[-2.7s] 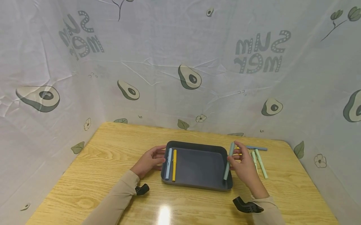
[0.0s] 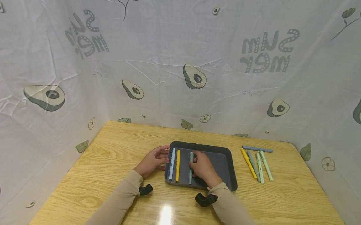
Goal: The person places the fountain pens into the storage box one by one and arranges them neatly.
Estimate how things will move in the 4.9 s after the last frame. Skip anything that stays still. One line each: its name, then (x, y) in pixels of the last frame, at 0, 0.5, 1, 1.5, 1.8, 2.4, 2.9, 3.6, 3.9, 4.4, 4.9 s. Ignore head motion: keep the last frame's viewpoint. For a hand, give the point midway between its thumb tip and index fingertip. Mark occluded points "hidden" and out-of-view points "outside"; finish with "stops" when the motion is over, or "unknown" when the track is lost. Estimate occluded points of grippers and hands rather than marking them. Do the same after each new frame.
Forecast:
gray-green fountain pen: (191, 167) (184, 167) stops
yellow fountain pen: (249, 163) (249, 163) (249, 163) (249, 163) (249, 163) (249, 163) (248, 164) (244, 166) (242, 166) (241, 168) (247, 172)
right hand: (195, 157) (188, 157) (194, 158) (241, 151) (254, 155) (256, 163) (252, 165) (248, 168) (247, 170) (243, 164) (247, 170)

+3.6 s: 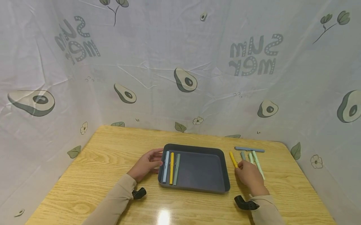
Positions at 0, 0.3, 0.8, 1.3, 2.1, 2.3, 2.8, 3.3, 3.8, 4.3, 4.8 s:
yellow fountain pen: (236, 166) (234, 166) (233, 168) (239, 172) (242, 173) (242, 174) (240, 169) (238, 164) (238, 162) (236, 159) (236, 159)
right hand: (241, 168) (239, 170) (235, 164) (240, 170) (244, 170) (244, 171) (243, 167) (240, 161) (239, 158) (240, 150) (240, 148)

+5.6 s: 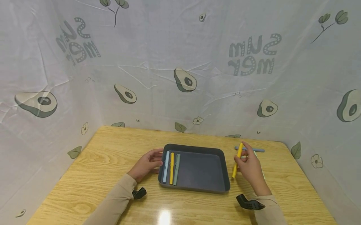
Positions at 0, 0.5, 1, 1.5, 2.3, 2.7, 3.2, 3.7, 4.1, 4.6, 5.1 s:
yellow fountain pen: (237, 160) (236, 161) (235, 161) (235, 159) (223, 163) (212, 165) (197, 169) (198, 170) (197, 171) (186, 170) (181, 170)
right hand: (241, 149) (239, 150) (240, 149) (240, 148) (226, 151) (215, 154) (201, 158) (201, 160) (200, 162) (188, 162) (183, 162)

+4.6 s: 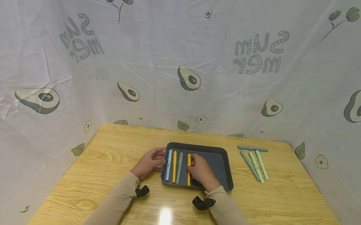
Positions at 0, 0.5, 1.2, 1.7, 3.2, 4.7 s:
gray-green fountain pen: (250, 166) (250, 166) (250, 166) hidden (250, 165) (240, 170)
right hand: (191, 161) (186, 160) (208, 155) (232, 152) (250, 158) (246, 166)

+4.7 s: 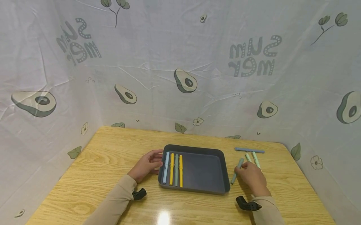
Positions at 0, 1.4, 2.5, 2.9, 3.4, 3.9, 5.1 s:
gray-green fountain pen: (237, 171) (240, 171) (238, 167) (235, 164) (236, 164) stops
right hand: (242, 167) (242, 168) (241, 161) (239, 155) (241, 152) (244, 148) (241, 150)

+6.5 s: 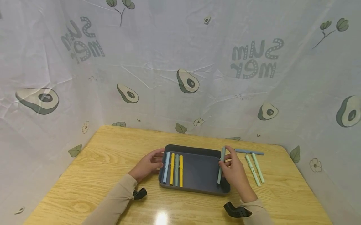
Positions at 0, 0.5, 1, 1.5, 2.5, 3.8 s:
gray-green fountain pen: (221, 166) (207, 173) (203, 173) (196, 172) (184, 171) (185, 171)
right hand: (225, 153) (210, 160) (204, 166) (199, 164) (189, 163) (255, 161)

